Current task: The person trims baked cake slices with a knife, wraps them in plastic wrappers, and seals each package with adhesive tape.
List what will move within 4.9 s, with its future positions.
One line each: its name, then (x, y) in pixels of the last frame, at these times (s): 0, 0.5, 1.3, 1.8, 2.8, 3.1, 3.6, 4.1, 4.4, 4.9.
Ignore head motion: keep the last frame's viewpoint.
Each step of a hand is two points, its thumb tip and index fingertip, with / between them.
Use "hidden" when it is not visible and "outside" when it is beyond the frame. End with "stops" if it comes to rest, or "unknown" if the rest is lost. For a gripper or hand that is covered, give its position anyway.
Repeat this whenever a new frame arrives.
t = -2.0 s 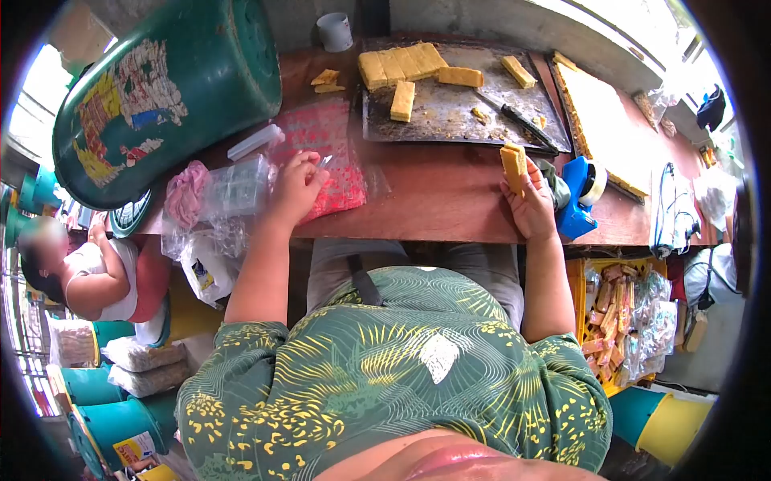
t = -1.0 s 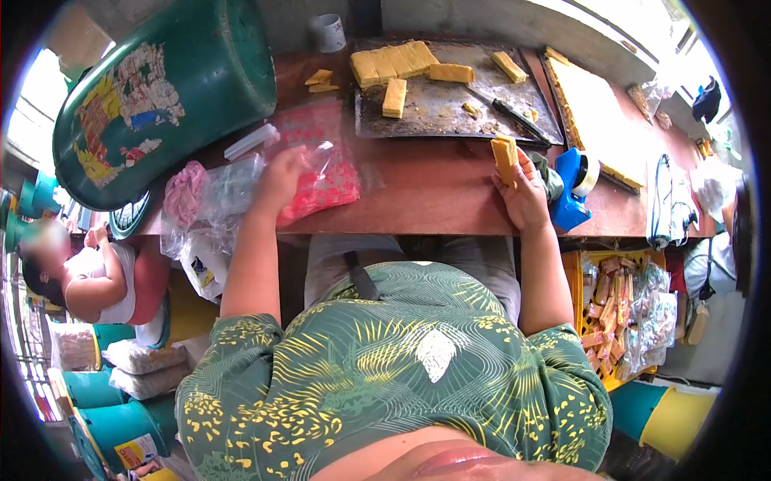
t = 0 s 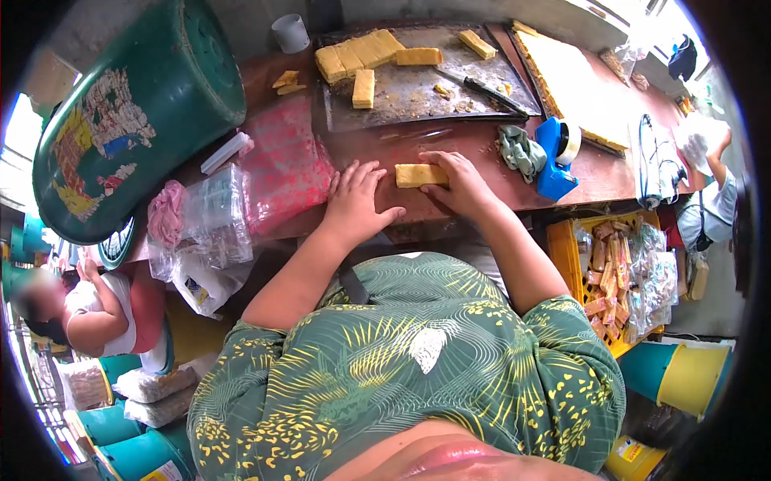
yellow cake slice: (419, 176) (422, 177) (425, 176) (424, 180) (426, 186) (426, 190) (433, 171) (444, 183) stops
clear red-printed plastic wrapper: (407, 174) (422, 169) (426, 174) (425, 177) (425, 186) (427, 189) (434, 173) (446, 182) stops
left hand: (399, 212)/(380, 171) (406, 157)/(394, 137) (413, 174)/(425, 137) (393, 166)/(394, 143) (391, 185)/(387, 176) (389, 198)/(392, 191) (417, 160)/(420, 159) (445, 210)/(439, 162) stops
right hand: (426, 188)/(423, 157) (444, 237)/(433, 210) (436, 174)/(434, 161) (443, 177)/(452, 166) (461, 184)/(461, 178) (461, 205)/(455, 198) (444, 215)/(460, 177) (458, 211)/(450, 182) (584, 165)/(592, 152) (570, 147)/(567, 166)

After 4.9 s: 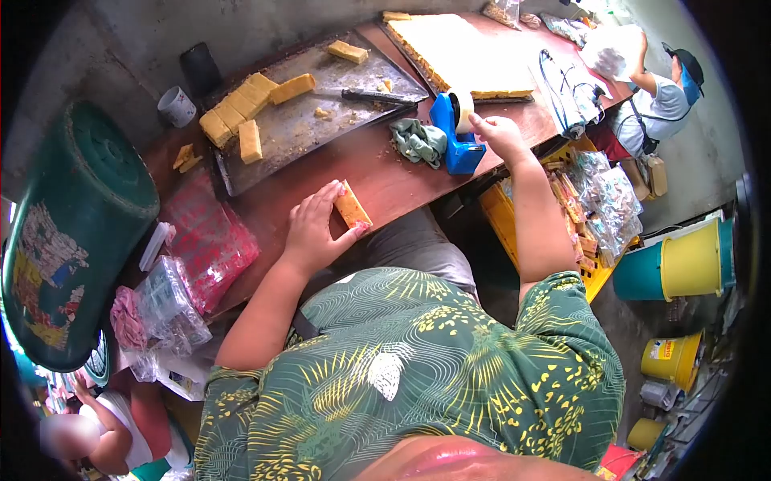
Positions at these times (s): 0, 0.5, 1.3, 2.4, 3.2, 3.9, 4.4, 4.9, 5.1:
right hand: (467, 116)/(473, 134) (467, 122)/(470, 138) (470, 124)/(470, 129) (446, 205)/(457, 203) (356, 190)/(345, 165) (477, 133)/(491, 133) (484, 166)/(491, 172) (350, 212)/(370, 206) (382, 214)/(392, 193)

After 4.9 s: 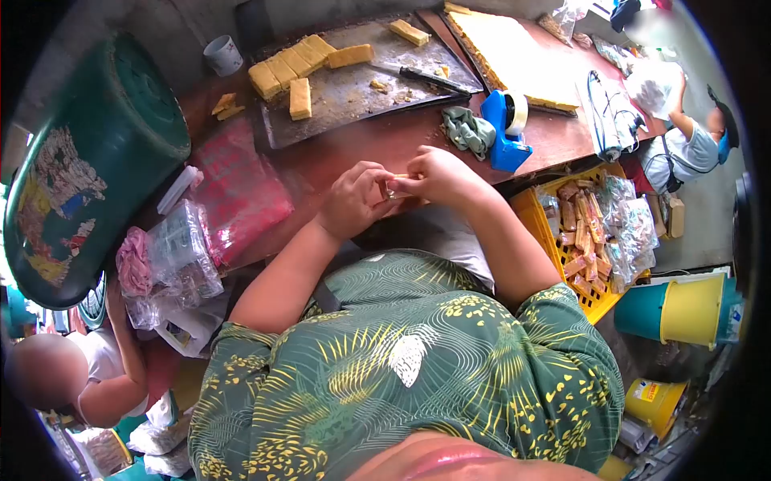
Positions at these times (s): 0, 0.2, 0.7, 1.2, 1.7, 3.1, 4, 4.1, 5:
left hand: (399, 201)/(389, 178) (400, 201)/(392, 178) (312, 299)/(309, 279) (278, 342)/(272, 333) (309, 283)/(303, 283) (329, 282)/(315, 281) (302, 324)/(297, 325) (303, 306)/(300, 306) (270, 272)/(269, 269)
right hand: (396, 185)/(416, 183) (427, 193)/(439, 175) (575, 230)/(584, 219) (481, 275)/(473, 261) (440, 232)/(440, 234) (435, 247)/(439, 245) (432, 263)/(426, 254) (443, 268)/(436, 257) (466, 253)/(466, 237)

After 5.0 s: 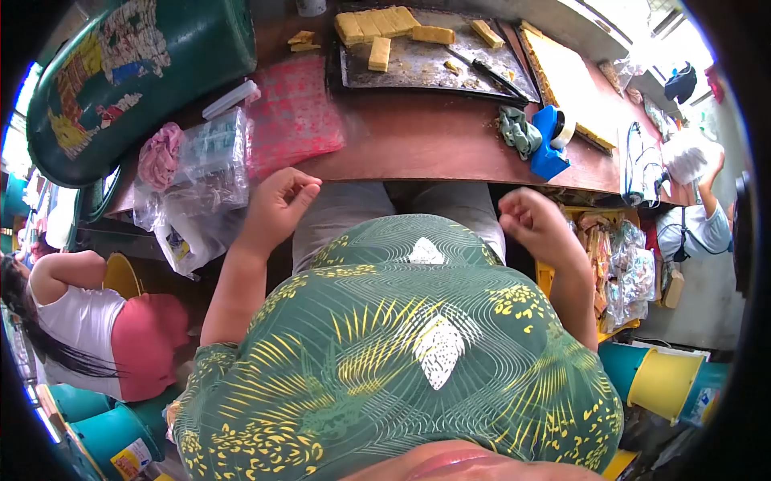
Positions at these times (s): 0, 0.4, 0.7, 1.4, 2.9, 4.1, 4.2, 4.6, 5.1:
yellow cake slice: (432, 35) (432, 35) (430, 34) (488, 93) (431, 136) (433, 144) (434, 143) (433, 148) (430, 149)
clear red-printed plastic wrapper: hidden hidden (299, 101) (310, 80) (431, 133) (433, 144) (436, 143) (433, 146) (431, 151)
left hand: (315, 188)/(314, 186) (274, 137)/(268, 132) (309, 114)/(293, 115) (311, 75)/(317, 76) (423, 101)/(422, 91) (428, 142)/(439, 117) (422, 141)/(432, 118) (401, 137)/(405, 138) (393, 149)/(387, 145)
right hand: (501, 226)/(504, 212) (464, 143)/(455, 119) (439, 44)/(436, 23) (502, 101)/(483, 91) (441, 188)/(436, 170) (446, 149)/(448, 140) (452, 142)/(457, 137) (461, 148)/(457, 147) (464, 158)/(470, 154)

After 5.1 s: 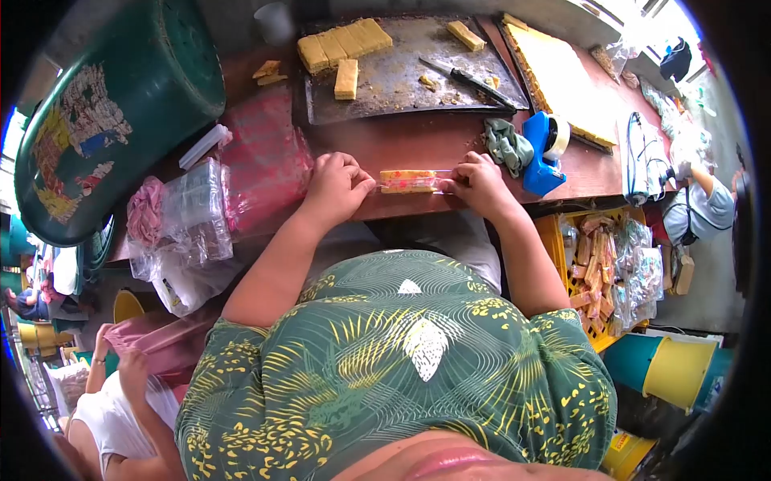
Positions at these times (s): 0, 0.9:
left hand: (369, 186)/(362, 181) (390, 176)/(383, 162)
right hand: (448, 185)/(455, 179) (421, 219)/(432, 182)

